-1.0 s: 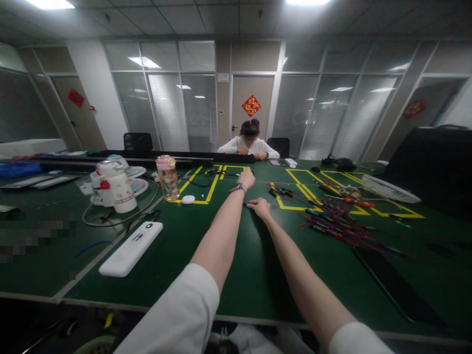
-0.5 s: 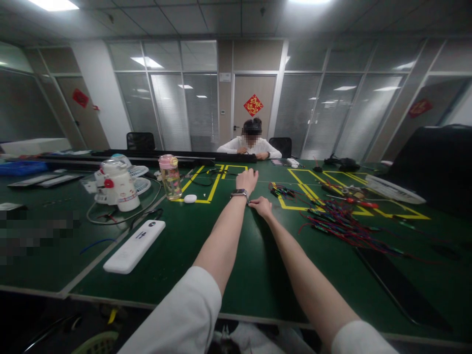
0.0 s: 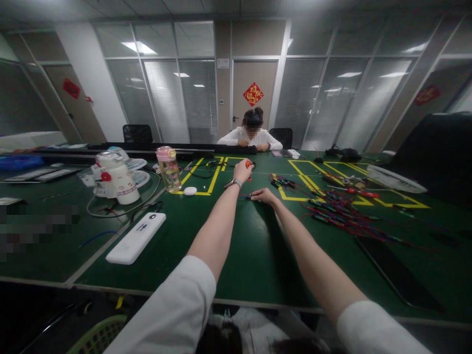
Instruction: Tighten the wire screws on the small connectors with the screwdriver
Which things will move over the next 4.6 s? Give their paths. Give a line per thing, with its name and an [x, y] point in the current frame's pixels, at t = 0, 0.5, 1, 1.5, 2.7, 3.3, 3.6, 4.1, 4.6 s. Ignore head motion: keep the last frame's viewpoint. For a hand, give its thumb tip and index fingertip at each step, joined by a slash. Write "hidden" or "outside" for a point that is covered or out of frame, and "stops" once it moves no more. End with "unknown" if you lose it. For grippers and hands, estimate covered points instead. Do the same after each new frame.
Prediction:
orange and black screwdriver: [250, 175] [250, 176] [249, 176] [247, 177] [249, 199] [253, 211] [250, 208] stops
small connector with red and blue wires: [251, 198] [251, 198] [251, 198] [250, 197] [252, 227] [250, 237] stops
left hand: [253, 166]/[253, 165] [252, 163]/[254, 163] [249, 162]/[251, 160] [242, 162]/[247, 163] [248, 184]/[252, 178] [259, 197]/[262, 189] [251, 190]/[259, 186] [247, 190]/[254, 186] [250, 193]/[256, 186]
right hand: [251, 199]/[251, 195] [252, 200]/[252, 196] [251, 199]/[252, 196] [251, 199]/[252, 195] [252, 231]/[252, 229] [253, 240]/[251, 239] [251, 240]/[249, 236] [251, 240]/[253, 238] [252, 241]/[252, 239]

